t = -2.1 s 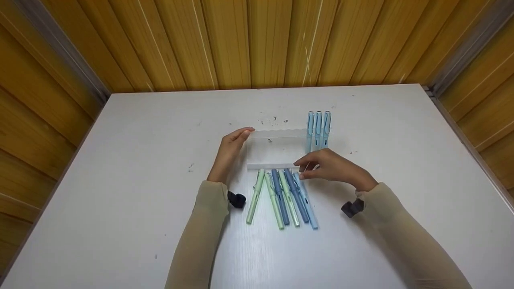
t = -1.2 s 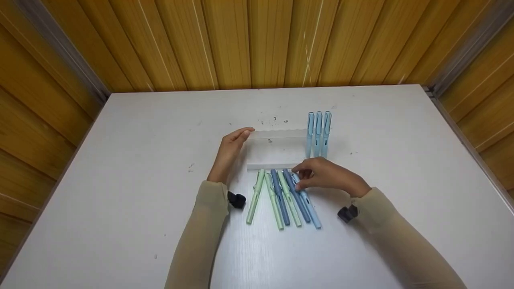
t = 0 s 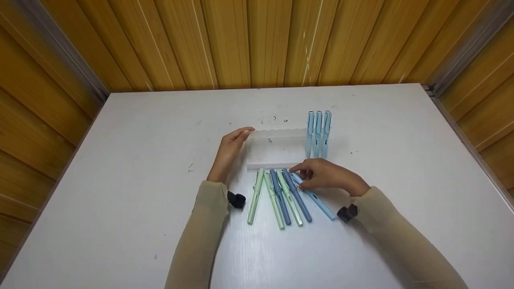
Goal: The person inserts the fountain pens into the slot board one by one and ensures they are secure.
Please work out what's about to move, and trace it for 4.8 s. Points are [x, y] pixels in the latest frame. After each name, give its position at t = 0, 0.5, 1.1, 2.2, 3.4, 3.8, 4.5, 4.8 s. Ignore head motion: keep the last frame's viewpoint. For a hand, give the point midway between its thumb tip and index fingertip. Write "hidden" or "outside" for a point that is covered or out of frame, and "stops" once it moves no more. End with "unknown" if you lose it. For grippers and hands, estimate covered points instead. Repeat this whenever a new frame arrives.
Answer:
light blue fountain pen: [314, 197] [316, 198] [316, 194] [309, 177] [307, 150] [308, 138] stops
right hand: [299, 183] [300, 185] [303, 177] [303, 158] [312, 130] [315, 122] stops

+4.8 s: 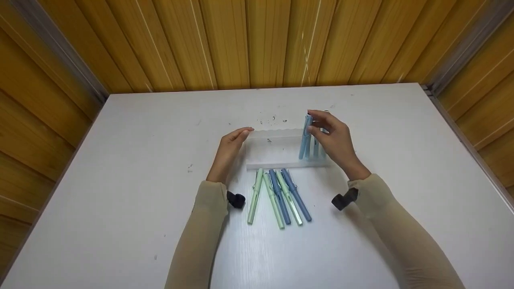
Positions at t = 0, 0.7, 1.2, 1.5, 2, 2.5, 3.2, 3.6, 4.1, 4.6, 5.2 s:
right hand: [313, 122] [310, 126] [309, 127] [309, 127] [306, 126] [306, 123] [305, 122] [304, 122] [313, 118] [323, 124] [305, 163]

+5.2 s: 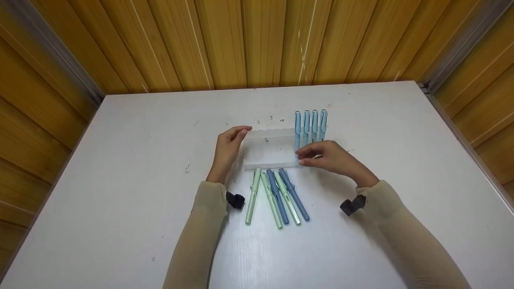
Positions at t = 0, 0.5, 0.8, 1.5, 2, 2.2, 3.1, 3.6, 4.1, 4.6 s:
dark blue fountain pen: [295, 194] [295, 194] [295, 194] [296, 196] [297, 197] [298, 197] [302, 194] [300, 191] [297, 187] [295, 178]
right hand: [302, 162] [295, 178] [293, 180] [292, 182] [291, 182] [290, 183] [291, 180] [289, 175] [288, 170] [290, 161]

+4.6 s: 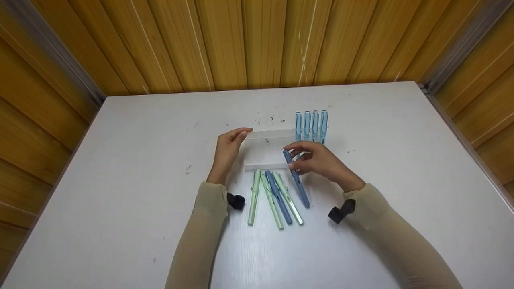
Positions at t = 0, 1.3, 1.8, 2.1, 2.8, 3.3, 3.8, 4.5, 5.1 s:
dark blue fountain pen: [296, 179] [295, 147] [295, 139] [295, 134] [293, 136] stops
right hand: [290, 161] [298, 130] [300, 123] [301, 120] [299, 123] [296, 125] stops

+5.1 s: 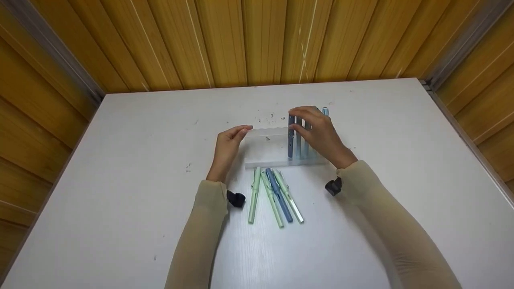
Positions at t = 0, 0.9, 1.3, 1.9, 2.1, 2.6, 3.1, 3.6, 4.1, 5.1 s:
right hand: [294, 123] [293, 121] [292, 120] [294, 120] [291, 131] [285, 157] [280, 170] [275, 175] [273, 177] [271, 185]

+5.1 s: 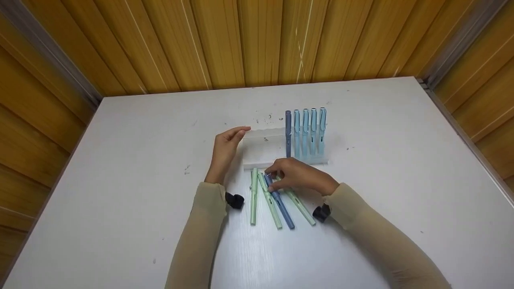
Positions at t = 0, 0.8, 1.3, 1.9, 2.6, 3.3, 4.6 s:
dark blue fountain pen: [279, 201] [284, 202] [285, 200] [284, 188] [283, 180] [282, 170] [282, 148]
right hand: [270, 186] [270, 190] [270, 187] [270, 171] [271, 163] [275, 151] [283, 131]

